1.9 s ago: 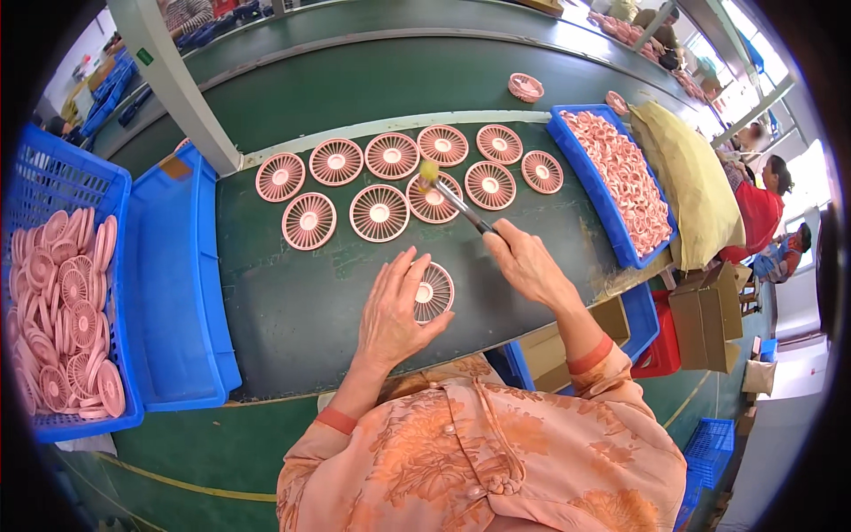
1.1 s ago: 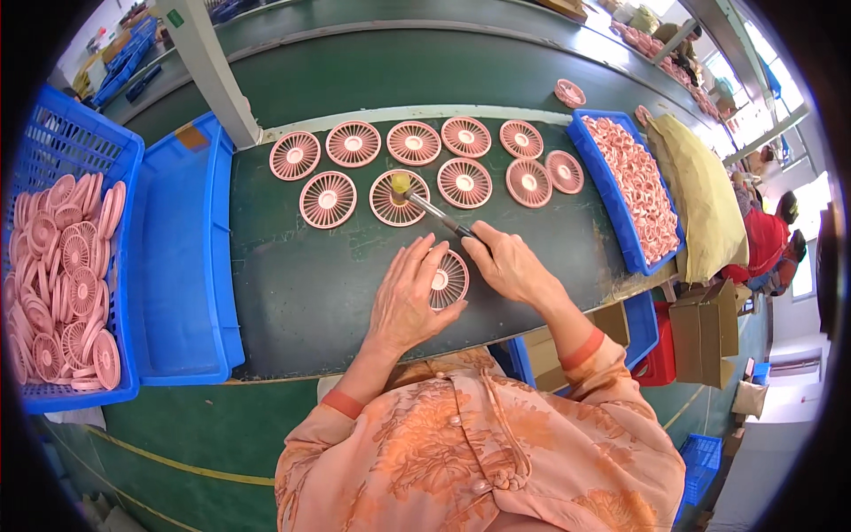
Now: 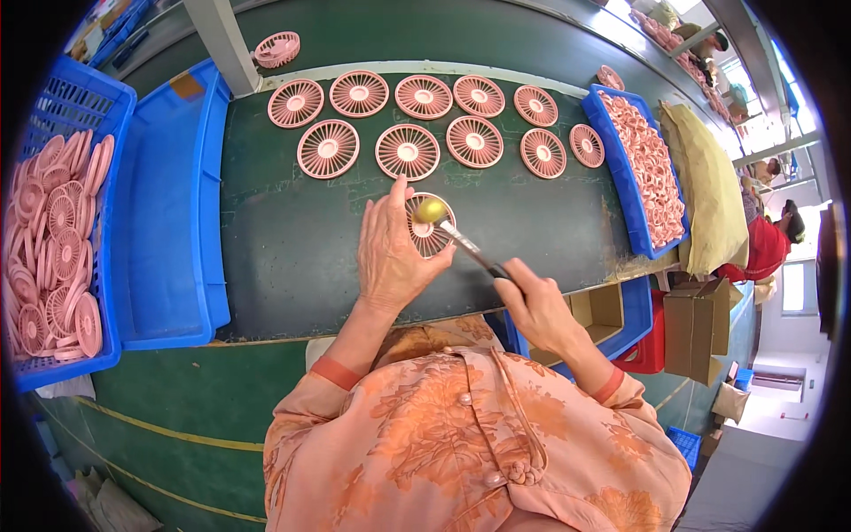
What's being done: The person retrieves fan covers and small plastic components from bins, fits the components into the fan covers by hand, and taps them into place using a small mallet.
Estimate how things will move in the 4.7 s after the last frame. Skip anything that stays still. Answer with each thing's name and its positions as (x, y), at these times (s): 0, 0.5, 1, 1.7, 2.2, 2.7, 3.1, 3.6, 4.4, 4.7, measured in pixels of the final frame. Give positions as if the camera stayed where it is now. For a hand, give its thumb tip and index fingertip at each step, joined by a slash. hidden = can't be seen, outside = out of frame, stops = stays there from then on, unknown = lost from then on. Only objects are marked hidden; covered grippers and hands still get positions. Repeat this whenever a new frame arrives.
small yellow-headed mallet: (465, 243) (407, 76) (392, 99) (313, 82) (370, 151) (395, 160) (460, 233) (666, 157) (658, 179) (658, 179)
pink fan cover: (425, 225) (409, 220) (402, 216) (391, 221) (394, 223) (403, 228) (418, 220) (450, 134) (457, 46) (430, 16)
pink fan cover: (295, 102) (295, 102) (295, 102) (295, 102) (295, 102) (295, 102) (295, 102) (295, 102) (323, 71) (347, 40)
pink fan cover: (359, 93) (359, 93) (359, 93) (359, 93) (359, 93) (359, 93) (359, 93) (359, 93) (360, 83) (381, 39)
pink fan cover: (423, 97) (423, 97) (423, 97) (423, 97) (423, 97) (423, 97) (423, 97) (423, 97) (420, 79) hidden
pink fan cover: (479, 96) (479, 96) (479, 96) (479, 96) (479, 96) (479, 96) (479, 96) (479, 96) (479, 71) (506, 34)
pink fan cover: (536, 105) (536, 105) (536, 105) (536, 105) (536, 105) (536, 105) (536, 105) (536, 105) (523, 86) (526, 51)
pink fan cover: (328, 149) (328, 149) (328, 149) (328, 149) (328, 149) (328, 149) (328, 149) (328, 149) (352, 131) (380, 54)
pink fan cover: (407, 153) (407, 153) (407, 153) (407, 153) (407, 153) (407, 153) (407, 153) (407, 153) (445, 102) (454, 25)
pink fan cover: (475, 141) (475, 141) (475, 141) (475, 141) (475, 141) (475, 141) (475, 141) (475, 141) (503, 70) (504, 9)
pink fan cover: (543, 153) (543, 153) (543, 153) (543, 153) (543, 153) (543, 153) (543, 153) (543, 153) (521, 116) (522, 58)
pink fan cover: (586, 145) (586, 145) (586, 145) (586, 145) (586, 145) (586, 145) (586, 145) (586, 145) (562, 102) (546, 73)
left hand: (442, 242)/(406, 175) (446, 244)/(408, 176) (447, 244)/(415, 179) (450, 245)/(417, 179) (447, 242)/(417, 185) (443, 242)/(405, 182) (441, 238)/(408, 177) (365, 175)/(336, 122) (403, 172)/(378, 86) (419, 66)/(396, 22)
right hand: (500, 281)/(508, 281) (437, 125)/(442, 132) (422, 117)/(430, 121) (353, 107)/(361, 111) (409, 174)/(419, 170) (444, 206)/(449, 204) (504, 267)/(508, 268) (661, 183)/(670, 191) (484, 143)/(510, 94) (490, 63)/(516, 42)

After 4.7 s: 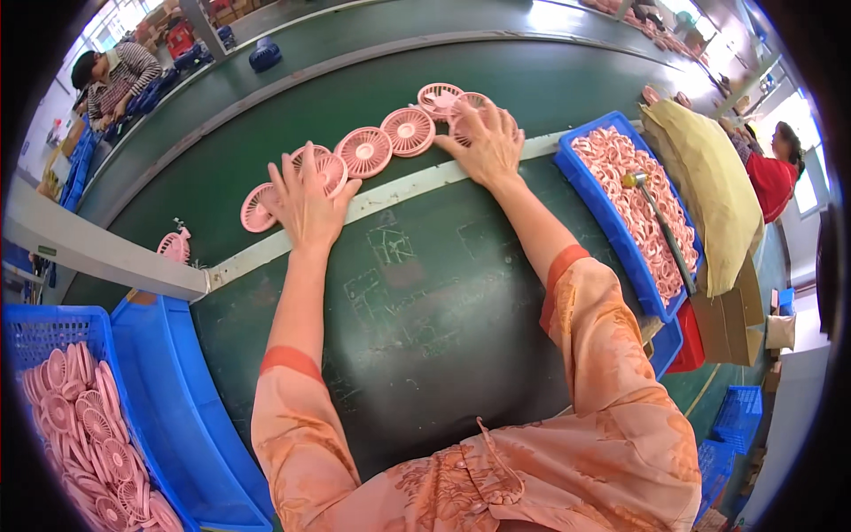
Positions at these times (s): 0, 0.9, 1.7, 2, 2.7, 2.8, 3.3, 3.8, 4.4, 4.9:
pink fan cover: (323, 174) (184, 419) stops
pink fan cover: (262, 207) (173, 438) stops
pink fan cover: (363, 152) outside outside outside outside outside outside outside hidden hidden
pink fan cover: (407, 132) outside outside outside outside outside outside outside hidden hidden
stack of pink fan covers: hidden (105, 404) (110, 362) (120, 368) (195, 430) (195, 430) (195, 430) (195, 430) hidden hidden
stack of pink fan covers: hidden hidden hidden hidden (135, 483) (135, 483) (135, 478) (125, 448) (191, 444) (208, 463)
left hand: (356, 186)/(311, 143) (146, 401)/(101, 394) (118, 375)/(99, 367) (127, 394)/(114, 375) (192, 477)/(132, 458) (180, 492)/(134, 478) (124, 471)/(104, 456) (139, 451)/(109, 430) (182, 433)/(157, 414) (177, 475)/(130, 461)
right hand: (434, 144)/(456, 103) (477, 224)/(482, 196) (484, 220)/(489, 196) (482, 220)/(487, 197) (482, 219)/(486, 196) (480, 218)/(483, 195) stops

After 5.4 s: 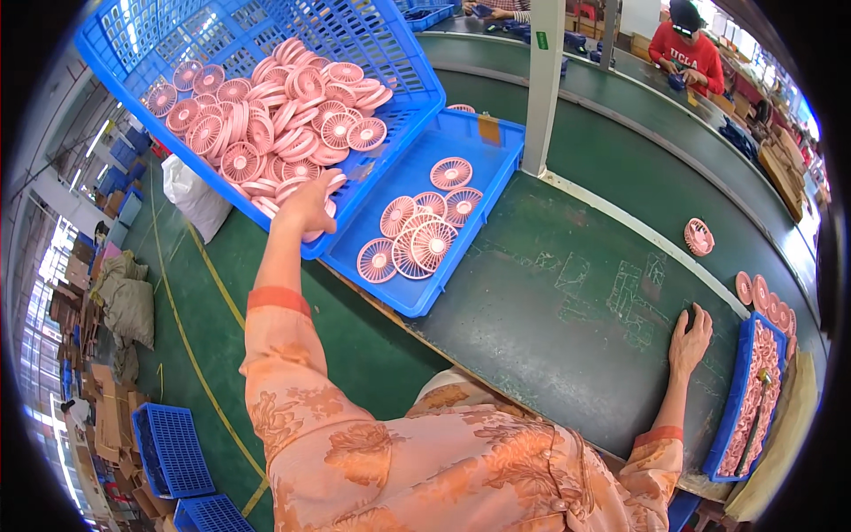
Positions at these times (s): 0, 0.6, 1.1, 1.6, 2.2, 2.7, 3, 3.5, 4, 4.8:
pink fan cover: (323, 197) (569, 249) (548, 258) (575, 310) (567, 323) (587, 319) (588, 324) (586, 338) (589, 342) (578, 373)
small pink plastic ring: hidden hidden hidden hidden (747, 344) (642, 344) (656, 354) (606, 356) (591, 345) (577, 370)
small pink plastic ring: hidden hidden hidden hidden hidden (636, 361) (640, 388) stops
left hand: (332, 234)/(335, 176) (538, 265)/(572, 251) (539, 264)/(544, 238) (570, 315)/(569, 276) (560, 322)/(563, 301) (571, 318)/(572, 305) (571, 321)/(573, 309) (570, 318)/(580, 321) (572, 336)/(581, 332) (568, 359)/(577, 359)
right hand: (687, 313)/(697, 304) (680, 317)/(688, 308) (753, 374)/(756, 372) (747, 356)/(752, 351) (748, 352)/(751, 354) (642, 345)/(648, 335) (654, 353)/(659, 344) (606, 363)/(611, 345) (587, 354)/(596, 341) (575, 379)/(580, 366)

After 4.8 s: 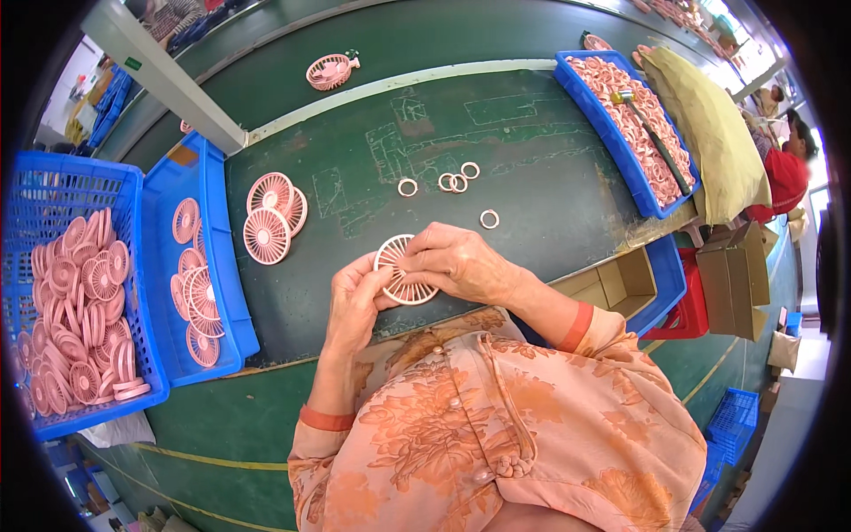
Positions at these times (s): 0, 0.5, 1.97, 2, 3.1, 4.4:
pink fan cover: (407, 270) (395, 162) (437, 94) stops
pink fan cover: (266, 235) (266, 235) (360, 248) (364, 248) (412, 231) (466, 253)
small pink plastic ring: (469, 170) (472, 170) (406, 242) (406, 242) (416, 227) hidden
left hand: (388, 266)/(402, 255) (402, 167)/(393, 153) (353, 242)/(353, 244) (353, 241)/(357, 241) (398, 241)/(399, 230) (457, 256)/(449, 241)
right hand: (412, 276)/(403, 262) (477, 182)/(474, 169) (414, 248)/(400, 230) (413, 249)/(399, 230) (417, 237)/(420, 222) (458, 253)/(465, 249)

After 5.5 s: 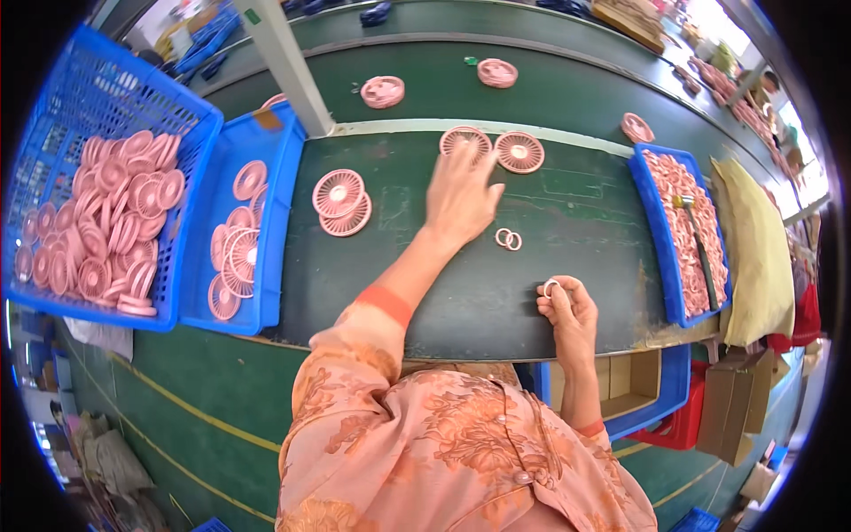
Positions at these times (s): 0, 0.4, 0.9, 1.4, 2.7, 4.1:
pink fan cover: (338, 193) (359, 208) (446, 265) (464, 278) (400, 153) (407, 149)
pink fan cover: (347, 214) (347, 214) (347, 214) (347, 214) (347, 214) (432, 276)
small pink plastic ring: (551, 287) (491, 287) (470, 273) (462, 277) hidden hidden
small pink plastic ring: (464, 230) (464, 230) (464, 230) (464, 230) (461, 237) (438, 278)
left hand: (493, 187)/(484, 152) (370, 220)/(367, 197) (420, 249)/(440, 252) (445, 264)/(456, 265) (412, 170)/(410, 148) (415, 263)/(435, 258)
right hand: (555, 286)/(550, 281) (490, 279)/(486, 270) (469, 286)/(468, 262) (466, 287)/(466, 272) (466, 249)/(467, 235) (437, 285)/(440, 267)

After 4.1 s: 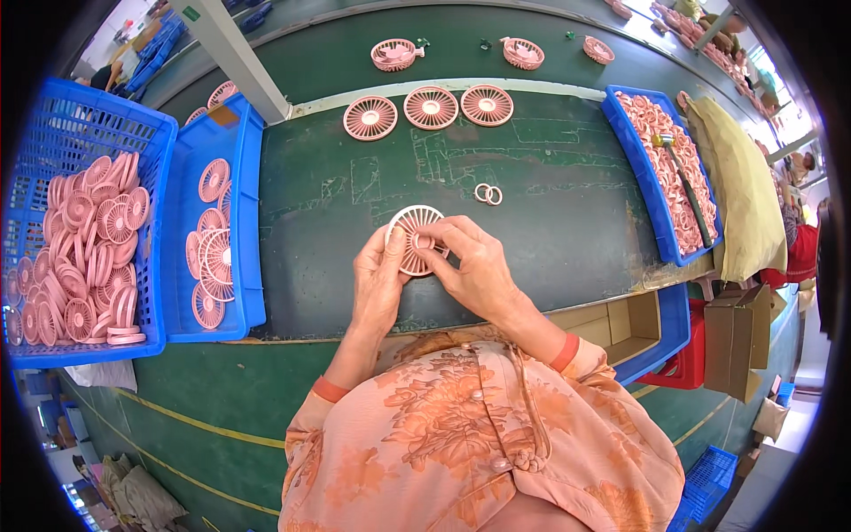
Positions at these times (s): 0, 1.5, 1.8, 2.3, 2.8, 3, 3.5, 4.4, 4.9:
pink fan cover: (416, 241) (530, 137) (539, 119) (545, 112) stops
pink fan cover: (213, 180) (213, 180) (213, 180) (213, 180) (218, 179) (207, 158) (416, 210) (435, 239) (449, 242)
small pink plastic ring: (493, 196) hidden hidden (529, 197) (509, 219) (501, 211) (475, 228) (441, 238) (451, 241)
left hand: (397, 229)/(417, 222) (531, 151)/(530, 136) (550, 145)/(549, 124) (291, 132)/(269, 117) (230, 166)/(217, 177) (210, 144)/(209, 160) (384, 212)/(400, 208) (412, 227)/(426, 230) (423, 225)/(437, 233)
right hand: (423, 250)/(423, 230) (489, 216)/(497, 207) (490, 220)/(499, 215) (520, 207)/(529, 197) (502, 224)/(504, 211) (497, 217)/(494, 203) (474, 238)/(471, 216) (442, 249)/(438, 229) (446, 254)/(445, 234)

